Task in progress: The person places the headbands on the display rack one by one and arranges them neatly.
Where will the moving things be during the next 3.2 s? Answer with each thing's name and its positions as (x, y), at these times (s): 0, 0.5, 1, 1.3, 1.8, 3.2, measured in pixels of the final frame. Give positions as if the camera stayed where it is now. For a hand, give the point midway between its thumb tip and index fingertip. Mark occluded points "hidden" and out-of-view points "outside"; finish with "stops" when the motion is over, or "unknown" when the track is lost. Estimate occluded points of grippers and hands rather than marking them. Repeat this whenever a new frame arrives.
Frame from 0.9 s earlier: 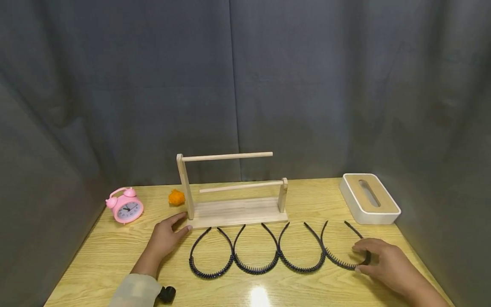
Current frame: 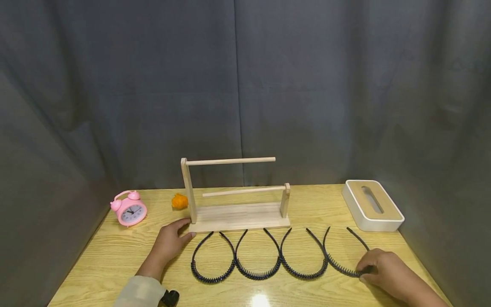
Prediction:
black toothed headband: (349, 272) (348, 270) (343, 241) (337, 208) (319, 157) (248, 159)
right hand: (353, 268) (353, 267) (346, 246) (339, 218) (321, 171) (250, 163)

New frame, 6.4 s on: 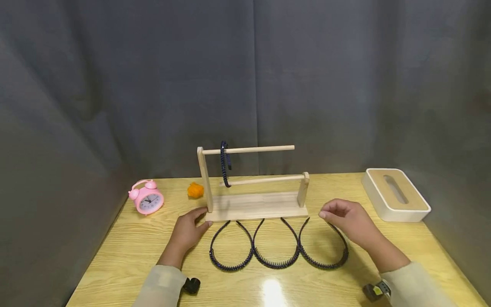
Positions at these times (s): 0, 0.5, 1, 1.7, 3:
black toothed headband: (325, 265) (325, 265) (326, 267) (339, 213) (300, 147)
right hand: (315, 210) (333, 257) (332, 262) (341, 228) (297, 154)

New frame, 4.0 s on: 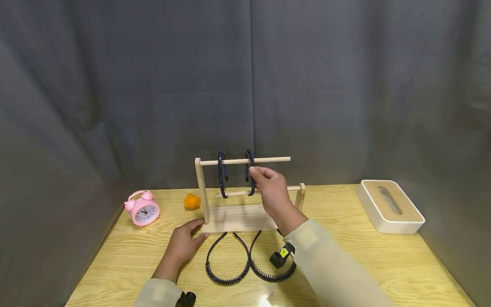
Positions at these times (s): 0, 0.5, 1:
black toothed headband: (251, 163) (239, 164) (239, 165)
right hand: (251, 168) (238, 170) (238, 169)

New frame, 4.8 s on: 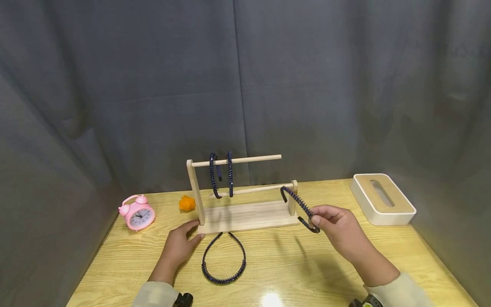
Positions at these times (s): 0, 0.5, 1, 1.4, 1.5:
black toothed headband: (300, 203) (313, 158) (290, 157) (271, 158) (266, 158)
right hand: (305, 214) (315, 172) (290, 164) (271, 164) (266, 164)

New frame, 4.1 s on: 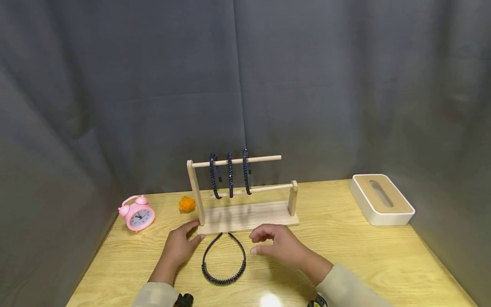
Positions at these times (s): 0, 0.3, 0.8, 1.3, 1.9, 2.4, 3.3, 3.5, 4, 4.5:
black toothed headband: (224, 281) (224, 281) (224, 281) (228, 288) (249, 246) (306, 177) (297, 155) (295, 158) (278, 163) (269, 165)
right hand: (251, 239) (243, 258) (238, 271) (245, 275) (265, 251) (311, 201) (296, 172) (293, 174) (277, 177) (268, 177)

